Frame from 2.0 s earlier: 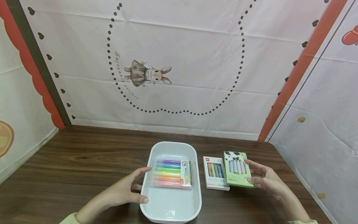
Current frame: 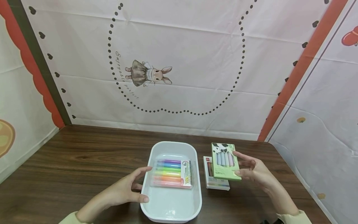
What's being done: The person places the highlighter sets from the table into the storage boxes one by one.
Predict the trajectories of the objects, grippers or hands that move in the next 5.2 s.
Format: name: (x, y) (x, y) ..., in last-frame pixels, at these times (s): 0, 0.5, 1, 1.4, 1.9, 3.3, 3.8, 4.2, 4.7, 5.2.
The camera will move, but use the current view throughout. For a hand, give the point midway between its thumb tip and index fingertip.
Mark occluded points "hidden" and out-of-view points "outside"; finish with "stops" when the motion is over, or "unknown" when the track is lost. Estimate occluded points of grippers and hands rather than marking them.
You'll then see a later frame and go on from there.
green cow-print highlighter box: (225, 161) (222, 158) (217, 156) (213, 155) (207, 154) (193, 154) (189, 154) (185, 155) (180, 158) (176, 160)
right hand: (230, 162) (227, 159) (224, 157) (220, 155) (213, 154) (199, 155) (194, 155) (191, 156) (185, 158) (182, 159)

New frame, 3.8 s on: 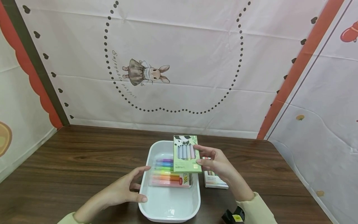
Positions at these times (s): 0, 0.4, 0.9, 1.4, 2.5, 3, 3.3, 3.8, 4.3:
green cow-print highlighter box: (187, 154) (183, 155) (178, 157) (175, 159) (167, 164) (166, 165) (165, 167) (161, 171) (161, 171)
right hand: (193, 155) (189, 155) (184, 157) (180, 158) (172, 161) (170, 163) (169, 165) (170, 166) (173, 164)

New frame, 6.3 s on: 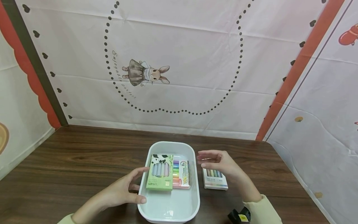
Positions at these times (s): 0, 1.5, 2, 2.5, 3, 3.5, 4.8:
right hand: (198, 160) (213, 162) (217, 163) (221, 165) (222, 168) (222, 171) (219, 181)

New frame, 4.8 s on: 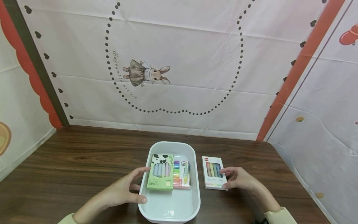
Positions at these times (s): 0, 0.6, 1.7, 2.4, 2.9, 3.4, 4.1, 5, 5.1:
white highlighter box: (214, 172) (214, 172) (214, 172) (216, 175) (217, 175) (218, 174) (216, 168) (213, 163) (212, 162)
right hand: (220, 181) (219, 184) (220, 186) (220, 186) (220, 178) (222, 176) (221, 170) (218, 163) (217, 163)

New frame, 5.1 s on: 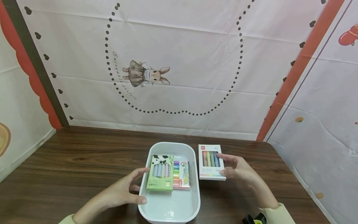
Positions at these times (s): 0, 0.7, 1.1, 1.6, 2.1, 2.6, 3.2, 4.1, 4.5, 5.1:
white highlighter box: (211, 162) (210, 160) (207, 159) (204, 159) (200, 160) (196, 161) (191, 163) (187, 164) (186, 166) (185, 167)
right hand: (216, 164) (215, 161) (212, 160) (209, 160) (205, 160) (201, 161) (196, 163) (191, 163) (188, 163) (186, 165)

